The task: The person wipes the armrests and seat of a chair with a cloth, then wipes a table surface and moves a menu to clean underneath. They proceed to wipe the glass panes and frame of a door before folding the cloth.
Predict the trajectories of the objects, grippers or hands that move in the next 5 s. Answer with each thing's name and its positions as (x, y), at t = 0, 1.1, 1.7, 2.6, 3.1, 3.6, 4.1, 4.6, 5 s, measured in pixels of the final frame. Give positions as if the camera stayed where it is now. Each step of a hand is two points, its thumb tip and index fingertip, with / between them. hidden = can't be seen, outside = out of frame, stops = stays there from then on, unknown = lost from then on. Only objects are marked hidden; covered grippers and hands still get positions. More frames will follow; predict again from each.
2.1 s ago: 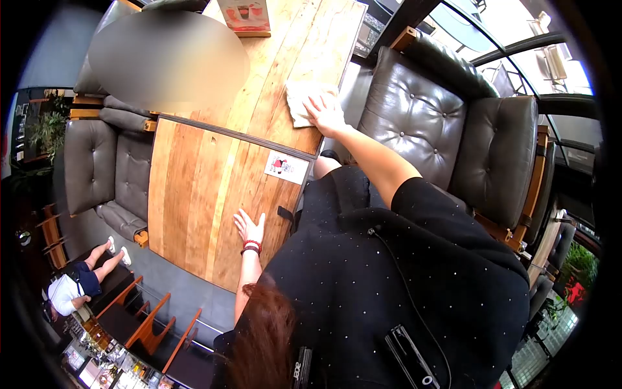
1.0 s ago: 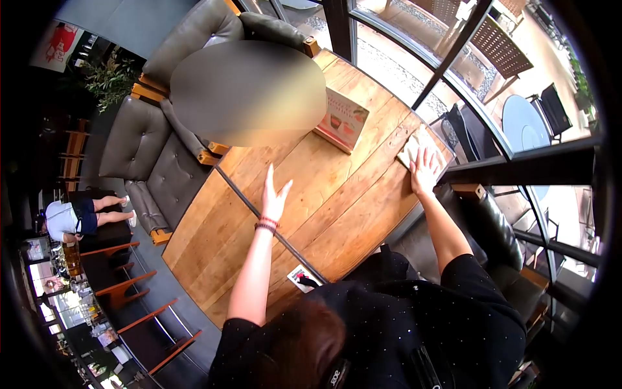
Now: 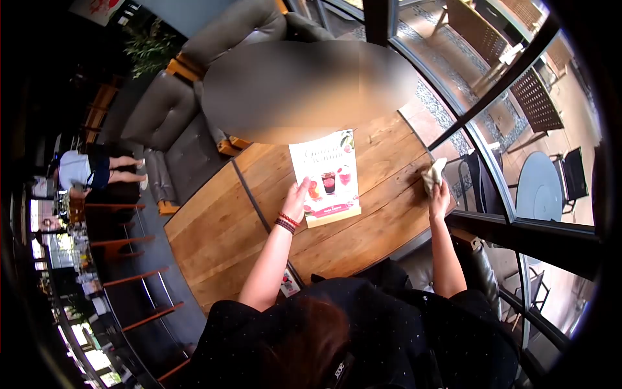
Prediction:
cream cleaning cloth: (433, 174) (245, 223) (259, 291) (281, 273) (347, 236) (310, 237) (315, 185) (308, 158) (250, 148)
drinks menu stand with wooden base: (327, 178) (265, 255) (243, 247) (228, 237) (207, 243) (218, 242) stops
left hand: (306, 178)/(315, 176) (237, 263)/(250, 252) (217, 257)/(232, 245) (202, 254)/(217, 236) (206, 255)/(208, 245) (220, 255)/(218, 248) (252, 267)/(245, 265) (301, 225)/(275, 204) (302, 225)/(276, 203)
right hand: (434, 185)/(436, 176) (269, 240)/(252, 224) (270, 299)/(256, 294) (277, 252)/(264, 253) (354, 228)/(344, 225) (314, 251)/(305, 241) (312, 200)/(308, 185) (307, 172)/(301, 160) (245, 158)/(241, 149)

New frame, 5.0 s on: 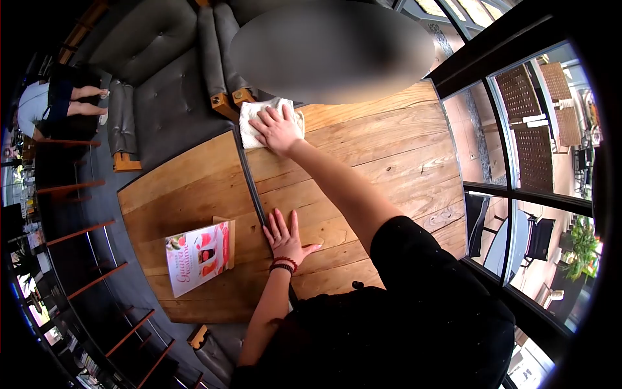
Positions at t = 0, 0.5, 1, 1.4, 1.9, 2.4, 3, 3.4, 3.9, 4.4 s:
cream cleaning cloth: (269, 123) (370, 89) (425, 78) (452, 145) (468, 240) (324, 264) (356, 206) (336, 152) (452, 218) (421, 313)
right hand: (258, 135)/(254, 120) (367, 86)/(372, 84) (428, 82)/(434, 77) (455, 149)/(458, 149) (459, 247)/(469, 242) (319, 279)/(316, 265) (342, 222)/(346, 203) (326, 168)/(326, 147) (439, 215)/(452, 208) (428, 316)/(425, 312)

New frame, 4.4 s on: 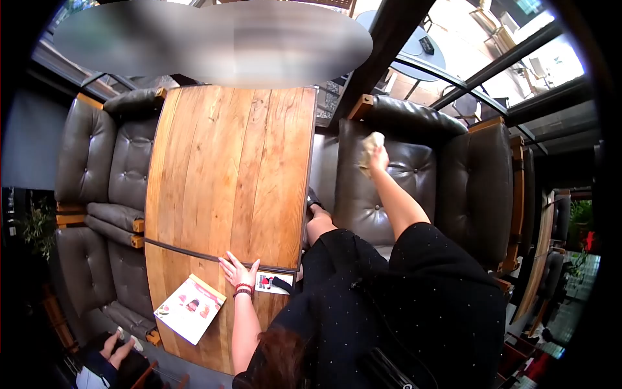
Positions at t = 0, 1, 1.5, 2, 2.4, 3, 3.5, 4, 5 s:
cream cleaning cloth: (371, 151) (411, 109) (511, 11) hidden outside hidden hidden outside outside
left hand: (258, 263)/(225, 252) (307, 169)/(292, 144) (304, 176)/(286, 154) (305, 170)/(286, 154) unknown
right hand: (376, 145)/(375, 147) (407, 116)/(408, 108) (513, 22)/(517, 14) unknown

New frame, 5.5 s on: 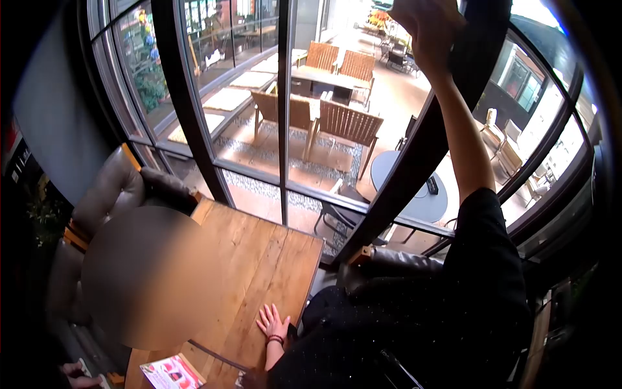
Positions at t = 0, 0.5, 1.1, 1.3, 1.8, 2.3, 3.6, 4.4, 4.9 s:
cream cleaning cloth: (423, 12) (348, 168) (367, 48) (327, 109) (332, 145) (275, 103) (345, 194) (369, 71) (360, 180)
right hand: (414, 19)/(415, 2) (353, 177)/(343, 166) (355, 61)/(347, 44) (329, 124)/(320, 113) (345, 165)/(337, 151) (440, 123)/(444, 106) (417, 105)/(435, 86) stops

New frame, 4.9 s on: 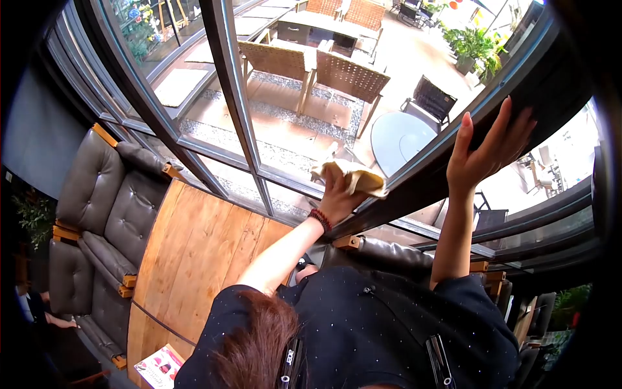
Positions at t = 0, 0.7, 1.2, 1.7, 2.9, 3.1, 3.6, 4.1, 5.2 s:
cream cleaning cloth: (350, 178) (328, 7) outside (239, 120) hidden outside (188, 47) (170, 46) (177, 118)
left hand: (358, 199)/(366, 194) (369, 61)/(362, 4) (421, 66)/(432, 13) (252, 136)/(243, 120) unknown
right hand: (466, 115)/(505, 97) (470, 117)/(507, 99) (472, 117)/(507, 99) (473, 116)/(509, 101) (471, 115)/(509, 102) (465, 111)/(508, 100) (479, 115)/(507, 102) (476, 112)/(507, 100) (475, 110)/(506, 98)

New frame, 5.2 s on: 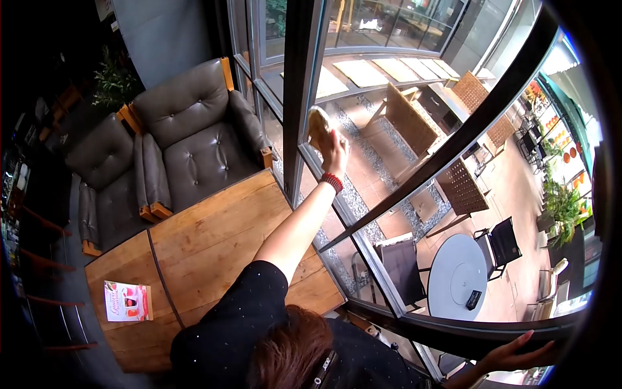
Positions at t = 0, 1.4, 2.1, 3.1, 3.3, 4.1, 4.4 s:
cream cleaning cloth: (322, 131) (370, 141) (361, 186) (306, 137) (308, 121) (362, 118) (336, 161)
left hand: (333, 129)/(332, 130) (391, 156)/(375, 127) (371, 209)/(374, 192) (317, 137)/(309, 129) (327, 117)/(320, 106) (377, 130)/(364, 105) (353, 169)/(338, 152)

